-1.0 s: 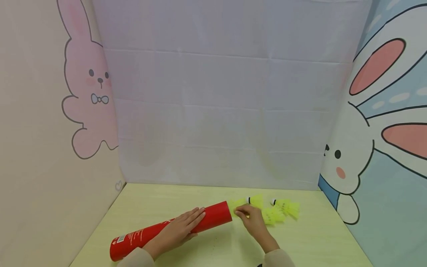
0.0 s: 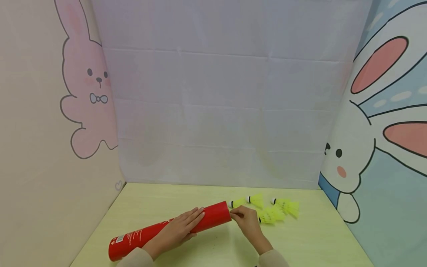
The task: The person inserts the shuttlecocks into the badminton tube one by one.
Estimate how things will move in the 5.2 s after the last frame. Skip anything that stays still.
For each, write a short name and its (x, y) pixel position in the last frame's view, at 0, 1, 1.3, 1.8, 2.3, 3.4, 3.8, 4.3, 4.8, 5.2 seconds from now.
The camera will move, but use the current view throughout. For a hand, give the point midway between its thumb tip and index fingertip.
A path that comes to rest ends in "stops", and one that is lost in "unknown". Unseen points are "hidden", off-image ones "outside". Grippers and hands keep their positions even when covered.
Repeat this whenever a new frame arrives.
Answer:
yellow shuttlecock: (249, 217) (249, 217) (249, 217) (252, 217) (249, 218) (244, 212) (243, 208) (240, 205) (238, 206) (236, 208)
right hand: (228, 215) (250, 209) (260, 214) (256, 221) (254, 222) (250, 217) (249, 214) (247, 209) (243, 211) (238, 212)

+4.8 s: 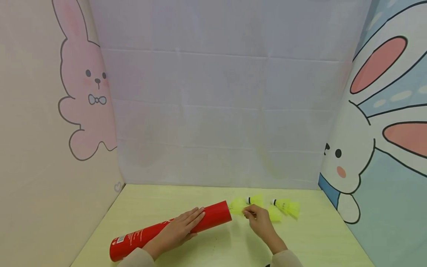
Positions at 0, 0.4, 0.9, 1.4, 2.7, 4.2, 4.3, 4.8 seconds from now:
right hand: (242, 212) (237, 213) (234, 213) (230, 216) (241, 201) (240, 209) (241, 208) (243, 205)

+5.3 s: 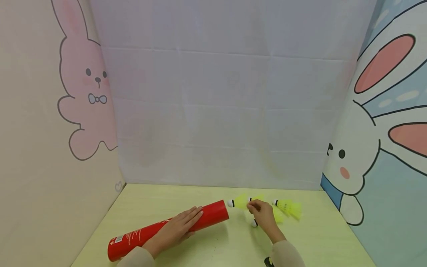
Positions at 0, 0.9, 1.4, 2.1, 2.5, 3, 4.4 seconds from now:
yellow shuttlecock: (239, 202) (234, 208) (231, 209) hidden hidden hidden hidden
right hand: (246, 206) (238, 212) (233, 215) (230, 217) (229, 217) (229, 218) (281, 209)

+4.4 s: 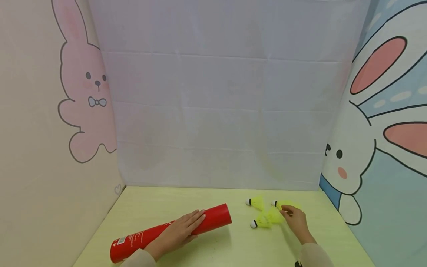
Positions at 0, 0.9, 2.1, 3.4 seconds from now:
red badminton tube: (171, 234) (171, 234) (172, 233) (181, 227)
yellow shuttlecock: (274, 217) (276, 218) (278, 207) (251, 208)
left hand: (200, 228) (199, 228) (200, 227) (208, 224)
right hand: (280, 209) (282, 220) (287, 209) (258, 211)

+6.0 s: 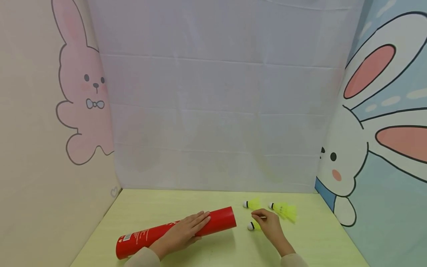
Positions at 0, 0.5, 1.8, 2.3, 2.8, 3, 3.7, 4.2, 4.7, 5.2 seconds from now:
yellow shuttlecock: (254, 225) (254, 225) (260, 221) (257, 216) (247, 217) (245, 218) (244, 221) hidden hidden hidden
right hand: (251, 215) (265, 215) (266, 223) (260, 220) (249, 220) (246, 222) (240, 224) (237, 226) (236, 228) (249, 220)

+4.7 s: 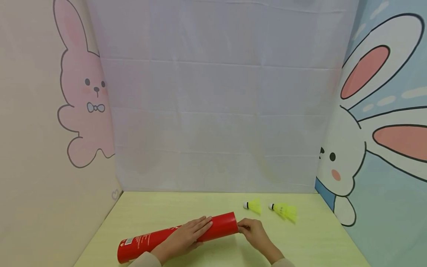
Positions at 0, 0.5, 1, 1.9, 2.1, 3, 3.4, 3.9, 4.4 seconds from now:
yellow shuttlecock: (290, 213) (290, 213) (290, 213) (290, 213) (290, 214) (294, 211) (295, 207) (285, 201) (267, 202)
right hand: (235, 229) (248, 220) (283, 207) (297, 219) (297, 220) (303, 216) (304, 211) (293, 205) (276, 206)

